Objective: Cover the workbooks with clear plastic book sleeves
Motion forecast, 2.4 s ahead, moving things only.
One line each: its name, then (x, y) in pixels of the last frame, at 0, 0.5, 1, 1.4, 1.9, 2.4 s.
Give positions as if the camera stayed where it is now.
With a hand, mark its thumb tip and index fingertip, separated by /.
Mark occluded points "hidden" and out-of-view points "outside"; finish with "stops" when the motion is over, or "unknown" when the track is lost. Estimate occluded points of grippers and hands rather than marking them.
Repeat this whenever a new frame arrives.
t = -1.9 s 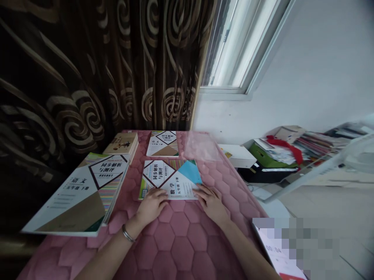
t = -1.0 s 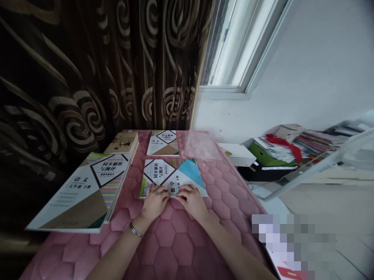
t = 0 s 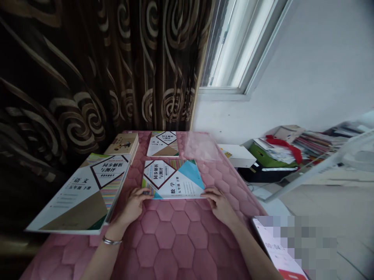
blue and white math workbook: (173, 179) (172, 179) (172, 179) (173, 179) (172, 178) (172, 189)
left hand: (140, 199)/(153, 198) (169, 197)/(173, 199) (143, 199)/(157, 197) (138, 201)/(156, 197) (169, 197)/(174, 197) (178, 208)/(182, 212)
right hand: (211, 200)/(200, 197) (175, 198)/(175, 198) (203, 196)/(195, 195) (208, 197)/(198, 195) (213, 203)/(197, 196) (185, 175)/(181, 170)

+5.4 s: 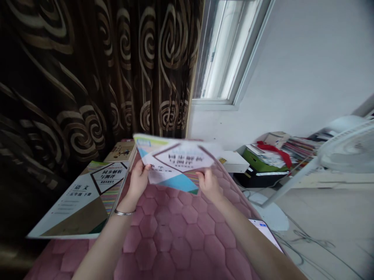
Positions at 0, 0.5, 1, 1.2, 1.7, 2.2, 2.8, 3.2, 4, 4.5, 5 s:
blue and white math workbook: (175, 163) (168, 191) stops
left hand: (149, 165)/(150, 161) (149, 182)/(149, 176) (180, 224)/(180, 210) (180, 225)/(181, 210) (180, 219)/(181, 211) (182, 214)/(183, 214) (176, 210)/(178, 209) (176, 214)/(187, 210) (186, 223)/(188, 212) (179, 208)/(182, 206) (180, 208)/(177, 204)

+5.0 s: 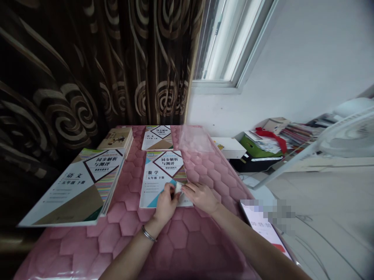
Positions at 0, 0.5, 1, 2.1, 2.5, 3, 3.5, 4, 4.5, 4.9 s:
left hand: (177, 193)/(175, 190) (177, 194)/(174, 192) (177, 194)/(175, 193) (178, 194)/(175, 192) (179, 193)/(177, 186) (179, 190)/(180, 193) (179, 190)/(180, 192) (179, 192)/(180, 193) (185, 195)/(184, 200) (185, 195)/(185, 200)
right hand: (186, 190)/(183, 189) (189, 189)/(184, 188) (187, 188)/(183, 187) (188, 190)/(185, 191) (187, 188)/(185, 190) (188, 191)/(185, 191) (188, 189)/(183, 189) (184, 186)/(183, 189) (196, 195)/(194, 199) (198, 206)/(192, 203)

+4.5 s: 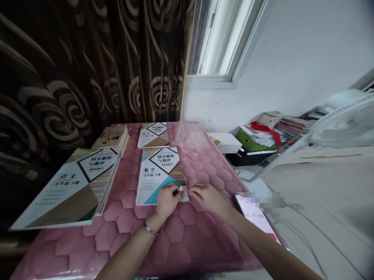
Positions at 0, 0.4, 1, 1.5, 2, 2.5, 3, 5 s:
left hand: (180, 191)/(180, 196) (181, 191)/(181, 196) (184, 198)/(182, 197) (183, 198)/(183, 200) (182, 199)/(184, 199) (151, 208)/(155, 192) (164, 211)/(165, 193) (138, 178)/(137, 172)
right hand: (191, 191)/(189, 195) (193, 201)/(188, 199) (191, 198)/(187, 197) (194, 195)/(190, 196) (189, 198)/(186, 198) (189, 206)/(184, 198) (184, 203)/(183, 199) (180, 173)/(183, 181)

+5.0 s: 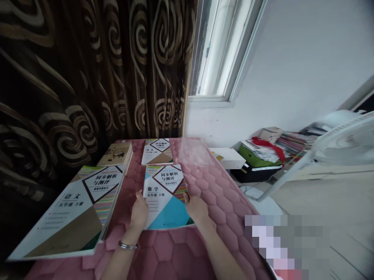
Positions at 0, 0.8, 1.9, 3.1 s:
blue and white math workbook: (166, 194) (146, 201) (81, 211) (80, 211)
left hand: (143, 198)/(142, 191) (114, 198)/(115, 190) (48, 215)/(54, 212) (44, 212)/(49, 199)
right hand: (187, 193)/(189, 202) (176, 197)/(175, 204) (105, 213)/(107, 202) (118, 217)/(119, 200)

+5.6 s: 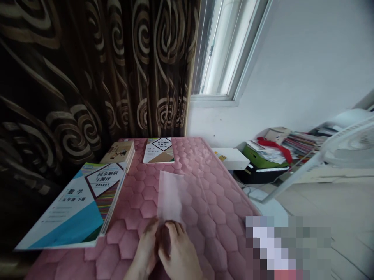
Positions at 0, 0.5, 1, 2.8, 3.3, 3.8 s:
clear plastic book sleeve: (178, 208) (175, 206) (173, 203) (175, 203) stops
left hand: (160, 220)/(164, 219) (137, 213)/(141, 207) (127, 215)/(127, 205) (131, 240)/(140, 225) (137, 225)/(146, 213) (140, 227)/(147, 210)
right hand: (168, 244)/(162, 229) (216, 207)/(206, 195) (227, 218)/(219, 206) (154, 232)/(155, 216) (154, 270)/(153, 238) (146, 279)/(137, 275)

